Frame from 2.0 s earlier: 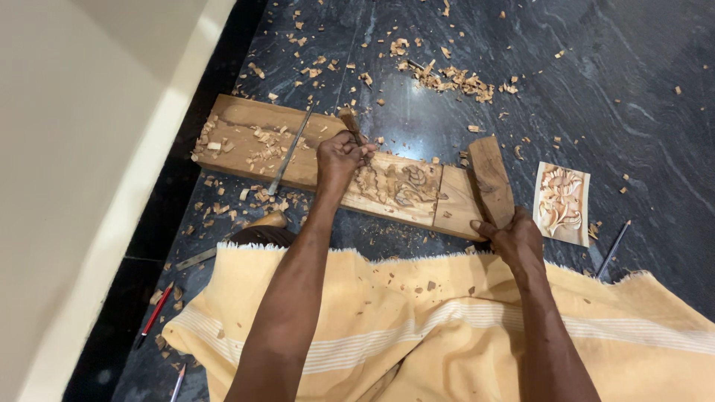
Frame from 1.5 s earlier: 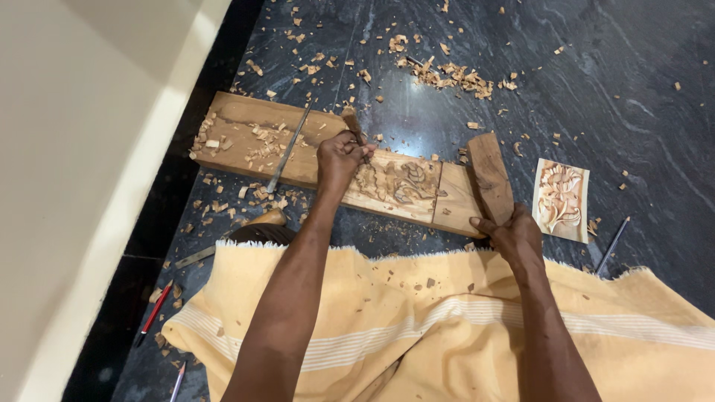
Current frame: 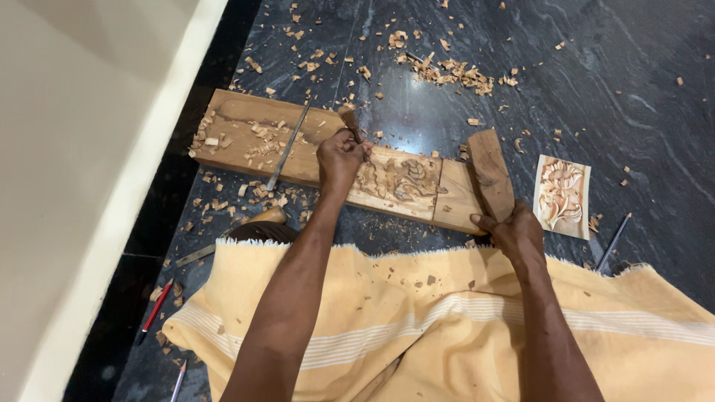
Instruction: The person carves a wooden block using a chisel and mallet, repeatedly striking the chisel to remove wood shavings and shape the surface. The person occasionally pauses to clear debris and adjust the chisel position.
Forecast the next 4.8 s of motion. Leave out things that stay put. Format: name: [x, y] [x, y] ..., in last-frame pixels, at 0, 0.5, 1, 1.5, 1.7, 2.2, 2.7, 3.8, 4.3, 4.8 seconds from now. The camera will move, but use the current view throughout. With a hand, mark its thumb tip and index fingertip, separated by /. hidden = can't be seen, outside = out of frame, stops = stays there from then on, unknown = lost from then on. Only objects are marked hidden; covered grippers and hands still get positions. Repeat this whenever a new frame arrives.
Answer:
wooden mallet: [492, 181] [493, 184] [494, 176] [496, 177] [495, 178] [498, 179] [498, 181] [498, 181] [528, 195] [533, 223]
small chisel with dark wooden handle: [356, 132] [326, 125] [320, 122] [309, 124] [313, 120] [315, 135] [320, 137] [369, 144] [309, 133] [268, 160]
left hand: [364, 147]/[364, 136] [333, 130]/[335, 124] [331, 126]/[329, 113] [317, 112]/[323, 115] [320, 109]/[325, 115] [323, 108]/[327, 119] [317, 107]/[319, 106] [368, 150]/[381, 131] [324, 131]/[325, 118] [274, 138]/[270, 145]
right hand: [473, 218]/[500, 211] [474, 221]/[500, 214] [480, 215]/[499, 198] [478, 217]/[500, 198] [478, 217]/[498, 204] [479, 216]/[496, 203] [478, 218]/[497, 204] [480, 214]/[507, 205] [497, 222]/[523, 234] [446, 254]/[448, 169]

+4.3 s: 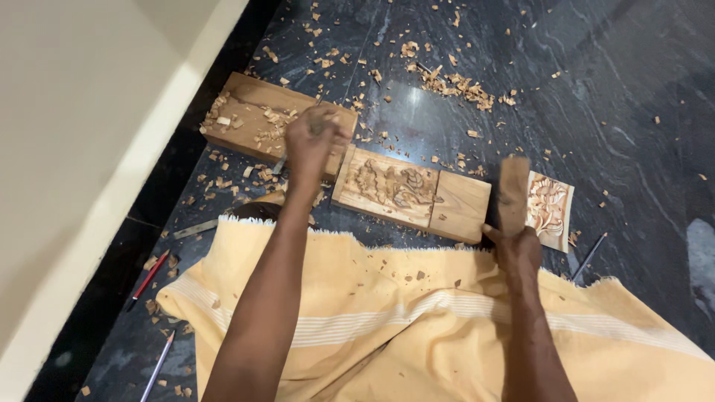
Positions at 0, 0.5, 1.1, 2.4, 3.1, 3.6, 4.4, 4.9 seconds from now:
wooden mallet: [513, 204] [518, 224] [518, 224] [518, 224] [518, 224] [518, 224] [525, 222] [529, 226]
small chisel with dark wooden handle: [318, 127] [276, 149] [275, 149] [316, 108] [309, 128] [308, 132] [291, 84] [317, 145]
carved wooden block: [411, 193] [409, 198] [463, 182] [410, 197] [416, 204] [418, 209] stops
plain thick wooden block: [278, 124] [278, 124] [278, 124] [283, 135] [273, 154] [276, 159] stops
left hand: [333, 127]/[335, 116] [284, 129]/[280, 135] [283, 132]/[281, 133] [326, 109]/[317, 99] [316, 132]/[313, 125] [309, 136]/[307, 132] [287, 92]/[291, 73] [331, 146]/[321, 143]
right hand: [483, 230]/[505, 243] [435, 254]/[442, 175] [508, 188]/[471, 189] [411, 237]/[441, 174] [414, 245]/[444, 180] [434, 247]/[465, 177] [497, 253]/[525, 237] [500, 257]/[528, 234]

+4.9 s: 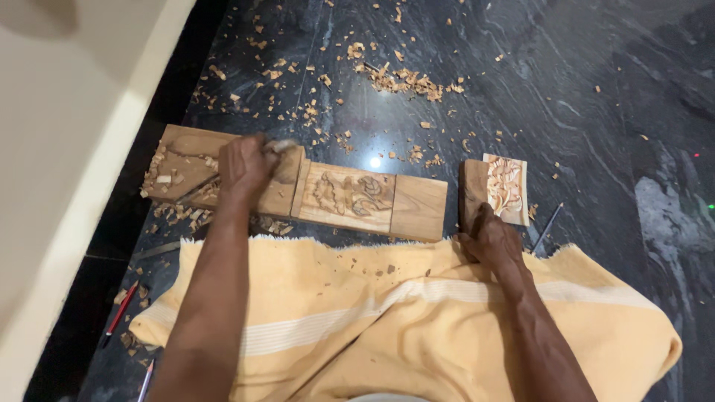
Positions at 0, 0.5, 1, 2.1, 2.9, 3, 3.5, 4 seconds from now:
small chisel with dark wooden handle: [263, 153] [246, 145] [243, 149] [238, 139] stops
long all-metal gouge: [208, 182] [208, 182] [197, 174] [284, 172] [260, 168] [261, 169] [268, 160] [268, 160]
left hand: [277, 152]/[266, 151] [245, 152]/[250, 142] [242, 148]/[243, 139] [324, 171]/[329, 157] [254, 167]/[260, 157] [255, 161]/[258, 149] [204, 178]/[209, 161] [199, 226]/[212, 217]
right hand: [457, 238]/[482, 212] [462, 241]/[482, 217] [461, 242]/[483, 219] [458, 234]/[478, 226] [456, 235]/[478, 223] [456, 235]/[479, 220] [465, 228]/[478, 217] [467, 249]/[485, 238]

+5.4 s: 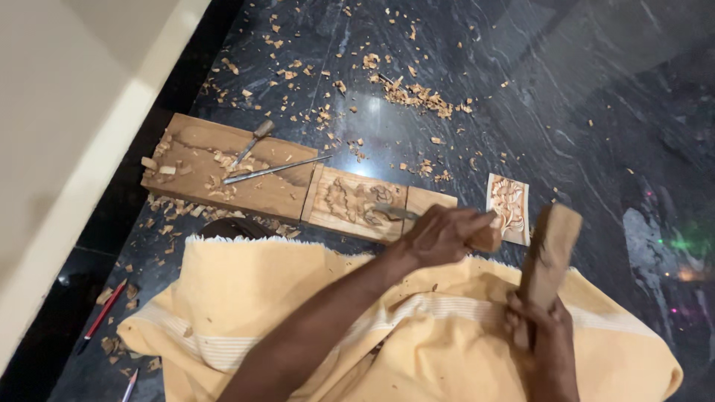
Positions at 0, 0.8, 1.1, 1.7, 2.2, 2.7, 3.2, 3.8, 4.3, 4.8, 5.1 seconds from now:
wooden mallet: [545, 268] [565, 289] [607, 309] [552, 285] [519, 276] [536, 282] [565, 282] [594, 296] [493, 286] [501, 312] [453, 311]
large chisel with light wooden handle: [436, 226] [434, 237] [431, 230] [429, 236] [424, 231] [423, 231] [423, 237] [421, 234] [413, 235] [407, 240] [392, 239]
left hand: [478, 237]/[499, 209] [485, 257]/[470, 247] [480, 238]/[468, 229] [469, 252]/[458, 238] [469, 241]/[452, 233] [469, 240]/[452, 235] [463, 250]/[446, 243] [466, 248]/[447, 242] [452, 249]/[443, 244] [445, 259]/[420, 251] [418, 267]/[408, 256]
right hand: [511, 301]/[514, 295] [515, 310]/[525, 312] [548, 310]/[575, 310] [494, 301]/[540, 292] [477, 299]/[513, 289] [490, 302]/[523, 299] [509, 304]/[549, 293] [531, 315]/[546, 308] [494, 311]/[509, 297] [465, 323]/[484, 304] [462, 335]/[477, 308]

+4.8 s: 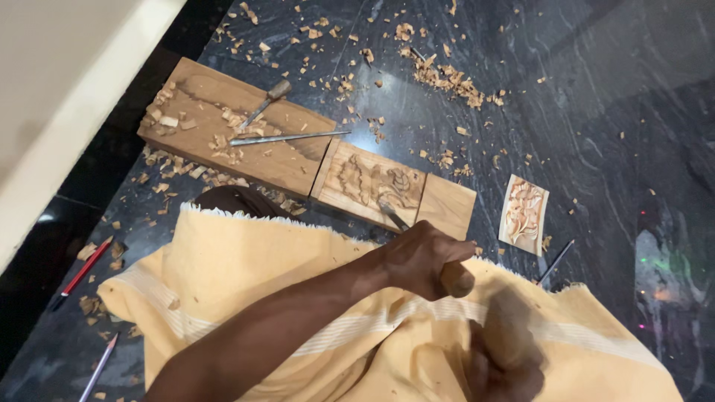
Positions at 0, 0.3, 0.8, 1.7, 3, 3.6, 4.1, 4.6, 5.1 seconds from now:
wooden mallet: [509, 333] [458, 322] [427, 329] [597, 314] [595, 288] [528, 277] [618, 319] [596, 320] [532, 317]
large chisel with light wooden handle: [425, 246] [409, 242] [393, 242] [475, 241] [456, 224] [447, 225] [444, 234] [437, 230] [431, 239]
left hand: [466, 275]/[441, 263] [436, 279]/[428, 266] [403, 297]/[399, 271] [509, 267]/[525, 255] [491, 245]/[498, 226] [481, 250]/[502, 230] [479, 261]/[479, 250] [474, 255]/[471, 243] [461, 271]/[454, 259]
right hand: [469, 337]/[493, 321] [463, 347]/[484, 323] [460, 368]/[471, 334] [520, 318]/[553, 315] [517, 297]/[543, 298] [488, 298]/[514, 302] [539, 319]/[583, 326] [513, 316]/[540, 324] [471, 318]/[514, 322]

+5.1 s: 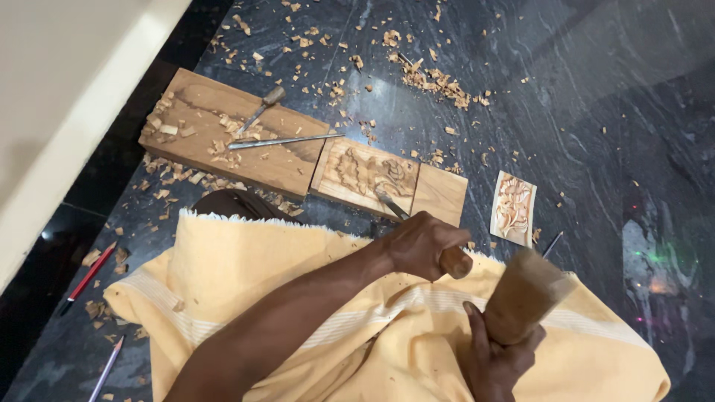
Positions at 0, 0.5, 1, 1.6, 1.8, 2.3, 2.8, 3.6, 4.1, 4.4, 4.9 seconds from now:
wooden mallet: [523, 301] [450, 291] [452, 219] [448, 219] [448, 222] [447, 222] [446, 215] [454, 194] [452, 194] [450, 193] [519, 163]
small chisel with dark wooden handle: [260, 109] [260, 109] [260, 109] [260, 109] [260, 109] [260, 109] [259, 91] [379, 156] [373, 154] [375, 155] [381, 155]
large chisel with light wooden handle: [421, 231] [405, 230] [330, 123] [269, 157] [262, 161] [264, 170] stops
left hand: [452, 260]/[444, 248] [423, 272]/[425, 257] [365, 86]/[358, 84] [306, 164]/[313, 150] [303, 171]/[307, 161] [306, 138]/[309, 121] [266, 99]/[258, 82] [372, 152]/[372, 149] [368, 166]/[370, 163] [371, 167]/[375, 165] [377, 169]/[381, 167]
right hand: [465, 306]/[507, 308] [449, 317]/[477, 303] [439, 250]/[459, 234] [434, 250]/[452, 238] [433, 252]/[454, 241] [432, 255]/[452, 245] [432, 248]/[454, 233] [431, 221]/[450, 221] [429, 220]/[447, 219] [429, 223]/[448, 221] [474, 195]/[499, 185]

